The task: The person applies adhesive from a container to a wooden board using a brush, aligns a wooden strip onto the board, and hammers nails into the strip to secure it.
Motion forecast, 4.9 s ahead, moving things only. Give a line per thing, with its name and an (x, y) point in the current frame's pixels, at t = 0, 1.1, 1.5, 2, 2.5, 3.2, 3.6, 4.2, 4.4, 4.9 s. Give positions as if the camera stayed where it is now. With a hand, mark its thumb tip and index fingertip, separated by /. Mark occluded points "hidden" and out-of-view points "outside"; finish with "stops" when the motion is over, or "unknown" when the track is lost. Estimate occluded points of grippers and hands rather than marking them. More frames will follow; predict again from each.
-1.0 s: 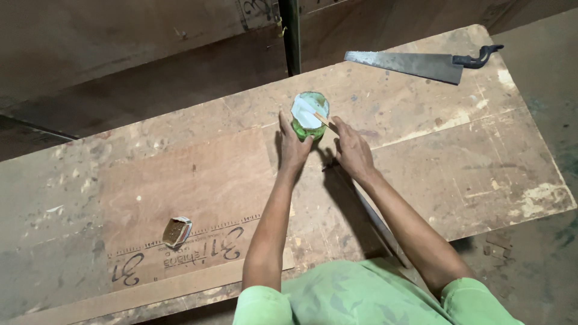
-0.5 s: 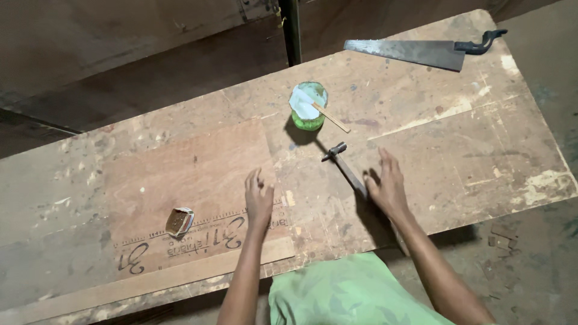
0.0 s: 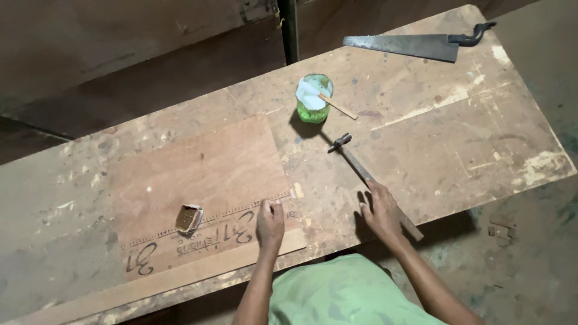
left hand: (278, 201)/(276, 209) (342, 112)/(336, 100) (344, 105)/(342, 99) (342, 108)/(339, 99) (324, 123)/(323, 108) (246, 263)/(258, 269) (224, 289)/(235, 295) (201, 290)/(208, 297) (186, 292)/(184, 285) (186, 298)/(193, 303)
right hand: (363, 205)/(369, 180) (357, 106)/(352, 91) (364, 107)/(353, 93) (362, 108)/(351, 96) (364, 110)/(363, 86) (342, 223)/(338, 206) (271, 233)/(264, 215) (224, 234)/(221, 204) (229, 241)/(235, 204) (199, 238)/(201, 206)

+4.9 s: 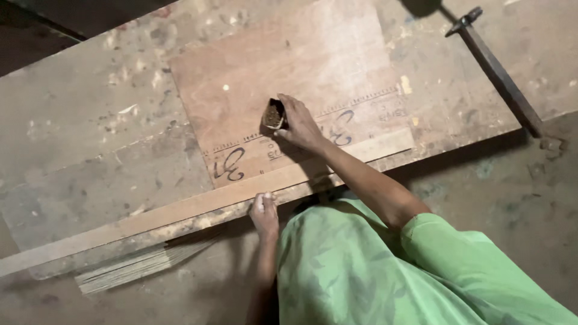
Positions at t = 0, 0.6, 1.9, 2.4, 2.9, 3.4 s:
small open cardboard box of nails: (275, 116) (274, 126) (145, 152) (88, 196) (108, 158) (108, 158)
left hand: (267, 195)/(273, 200) (243, 193)/(245, 201) (163, 151)/(151, 153) (102, 187)/(79, 200) (226, 156)/(198, 145) (233, 174)/(216, 162)
right hand: (279, 135)/(282, 97) (368, 167)/(381, 141) (373, 172)/(378, 150) (382, 170)/(385, 159) (352, 277)/(348, 244) (453, 115)/(485, 102)

